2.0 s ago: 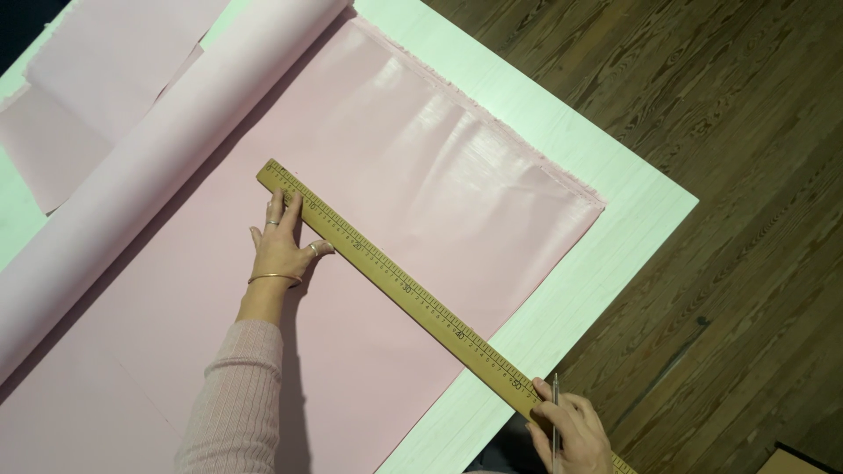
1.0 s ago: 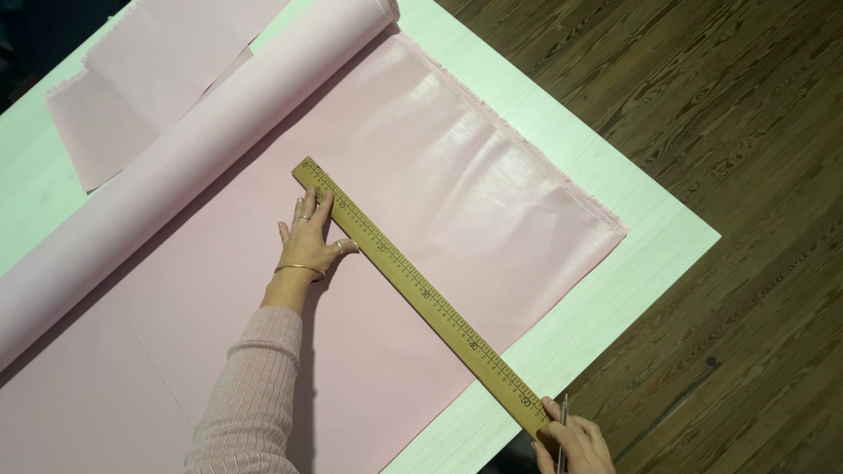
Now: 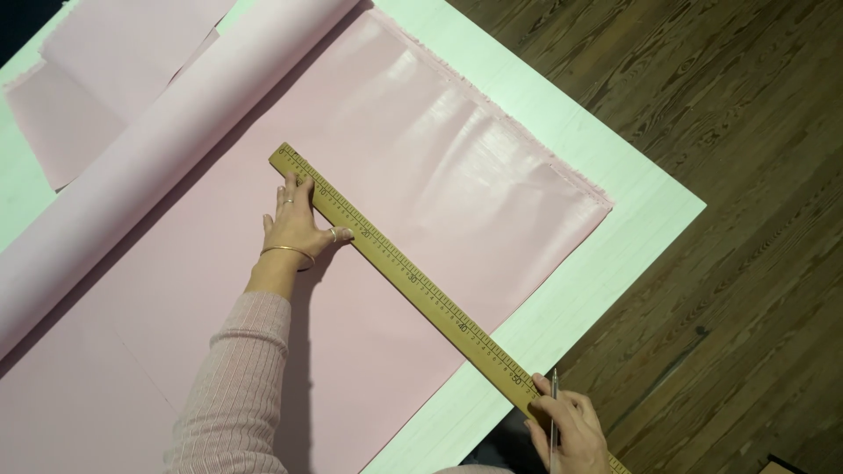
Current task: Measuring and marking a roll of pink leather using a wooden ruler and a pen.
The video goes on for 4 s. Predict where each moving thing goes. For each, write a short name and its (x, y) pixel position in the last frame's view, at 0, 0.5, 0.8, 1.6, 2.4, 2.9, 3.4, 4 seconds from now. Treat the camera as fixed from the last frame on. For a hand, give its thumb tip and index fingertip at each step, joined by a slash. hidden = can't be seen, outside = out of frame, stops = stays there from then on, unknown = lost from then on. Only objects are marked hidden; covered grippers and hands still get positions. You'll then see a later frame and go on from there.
wooden ruler: (410, 282) (408, 284) (408, 283) (410, 283) (388, 267) (395, 269) (426, 279) (411, 324)
clear pen with red end: (553, 417) (552, 417) (559, 385) (521, 332) (345, 157) (369, 183) (592, 387) (572, 471)
left hand: (356, 239)/(312, 178) (354, 242)/(311, 180) (354, 241)/(310, 178) (355, 244)/(311, 180) (367, 246)/(315, 181) (373, 252)/(324, 189) (374, 239)/(326, 186) (362, 299)/(326, 260)
right hand: (531, 422)/(538, 401) (530, 424)/(536, 402) (550, 380)/(536, 362) (501, 330)/(497, 331) (331, 163)/(331, 166) (353, 187)/(353, 188) (570, 369)/(564, 354) (556, 464)/(566, 425)

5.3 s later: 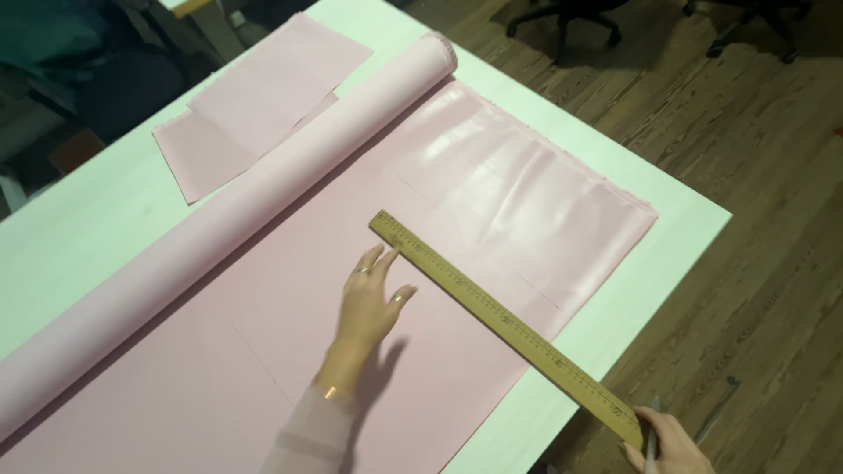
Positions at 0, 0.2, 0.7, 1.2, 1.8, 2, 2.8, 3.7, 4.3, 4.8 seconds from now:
wooden ruler: (502, 321) (506, 331) (503, 341) (501, 332) (502, 332) (502, 329) (499, 316) (437, 260) (429, 246) (428, 244)
clear pen with red end: (652, 437) (667, 436) (660, 466) (653, 461) (655, 462) (654, 457) (538, 226) (415, 183) (424, 190) (422, 189)
left hand: (413, 289)/(394, 251) (427, 277)/(403, 236) (428, 282)/(400, 238) (427, 277)/(401, 236) (428, 276)/(401, 234) (429, 275)/(401, 232) (433, 268)/(410, 232) (428, 260)/(409, 231) stops
right hand: (623, 445)/(639, 407) (634, 451)/(654, 420) (622, 470)/(642, 439) (615, 463)/(634, 425) (619, 461)/(636, 426) (619, 457)/(635, 422) (520, 232)/(511, 236) (403, 192)/(402, 194) stops

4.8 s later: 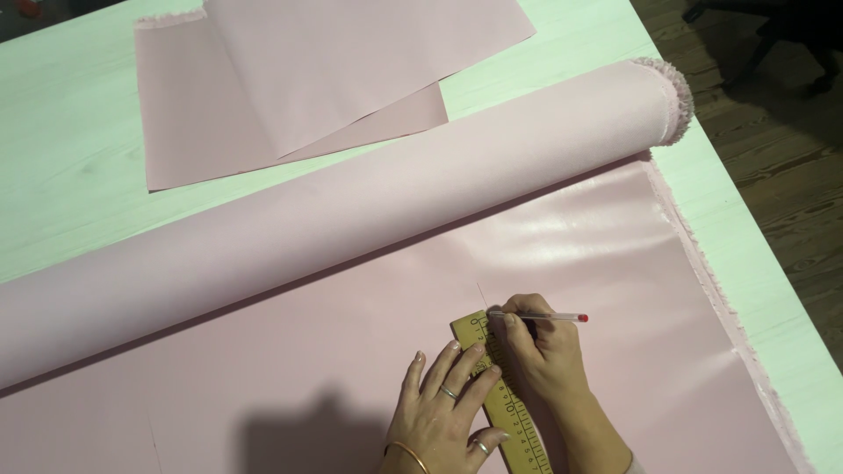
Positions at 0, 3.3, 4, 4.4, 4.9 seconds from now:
wooden ruler: (507, 412) outside outside stops
clear pen with red end: (539, 316) hidden outside outside outside
left hand: (502, 436)/(492, 370) outside outside outside outside

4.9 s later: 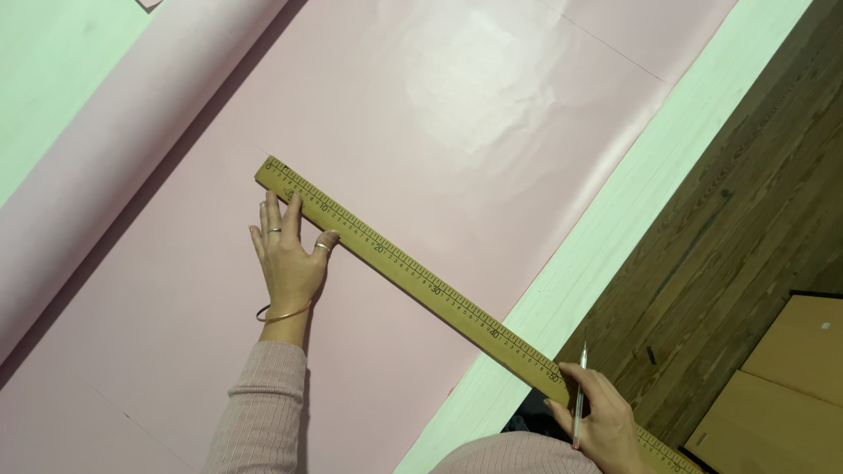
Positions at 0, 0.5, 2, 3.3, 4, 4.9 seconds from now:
wooden ruler: (433, 292) (434, 293) (439, 301) (332, 270) (323, 265) (325, 265)
clear pen with red end: (580, 396) (581, 396) (596, 380) (255, 131) (244, 134) (241, 136)
left hand: (339, 232)/(296, 193) (341, 231)/(295, 193) (332, 237)/(291, 201) (293, 245)/(252, 215) (286, 241)/(245, 209) (286, 240)/(245, 209)
right hand: (548, 402)/(564, 365) (549, 404)/(566, 366) (562, 401)/(571, 369) (249, 137)/(247, 139) (234, 139)/(238, 141) (235, 139)/(237, 140)

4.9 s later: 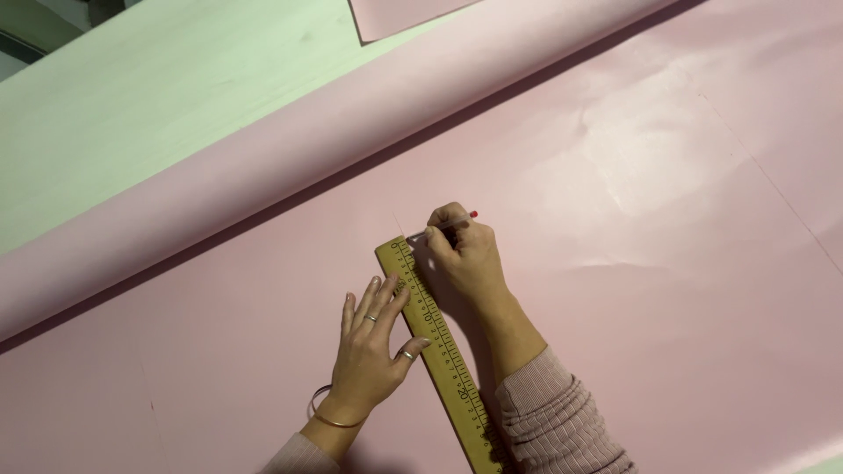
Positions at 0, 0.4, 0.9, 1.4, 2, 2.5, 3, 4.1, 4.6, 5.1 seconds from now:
wooden ruler: (458, 392) (453, 395) (465, 357) (457, 310) (462, 300) (462, 308) (508, 392) (424, 439) (432, 419) (429, 422)
clear pen with red end: (441, 226) (482, 231) (533, 231) (504, 222) (490, 232) (503, 220) (635, 466) outside outside outside
left hand: (429, 342)/(405, 291) (433, 353)/(407, 300) (463, 358)/(436, 302) (456, 316)/(435, 273) (462, 316)/(443, 280) (459, 315)/(438, 275) (430, 280)/(410, 244) (348, 367)/(321, 321) (359, 342)/(332, 297) (373, 323)/(351, 276)
right hand: (434, 227)/(435, 227) (470, 229)/(470, 232) (520, 229)/(515, 229) (480, 226)/(480, 221) (466, 234)/(468, 227) (479, 218)/(479, 210) (604, 446)/(604, 425) outside outside outside

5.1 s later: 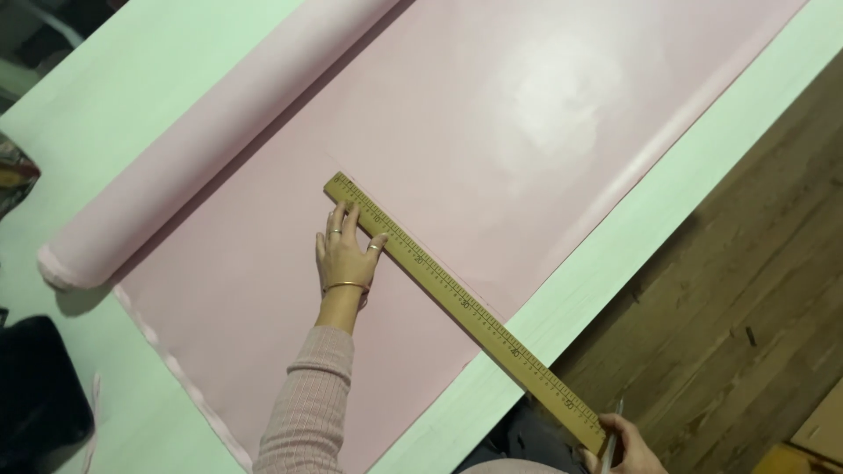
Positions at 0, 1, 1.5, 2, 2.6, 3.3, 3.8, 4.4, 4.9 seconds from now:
wooden ruler: (462, 307) (476, 300) (485, 311) (485, 307) (485, 306) (458, 299) (455, 300) (445, 297) (408, 256)
clear pen with red end: (613, 438) (596, 417) (603, 422) (602, 421) (602, 421) (604, 419) (599, 370) (592, 303) (368, 124)
left hand: (387, 237)/(356, 205) (401, 233)/(374, 196) (395, 224)/(372, 190) (409, 234)/(368, 191) (409, 233)/(367, 190) (394, 239)/(354, 193) (389, 241)/(350, 199) stops
right hand: (590, 447)/(612, 414) (568, 422)/(593, 391) (571, 428)/(599, 399) (571, 426)/(599, 397) (572, 426)/(598, 398) (570, 434)/(595, 404) unknown

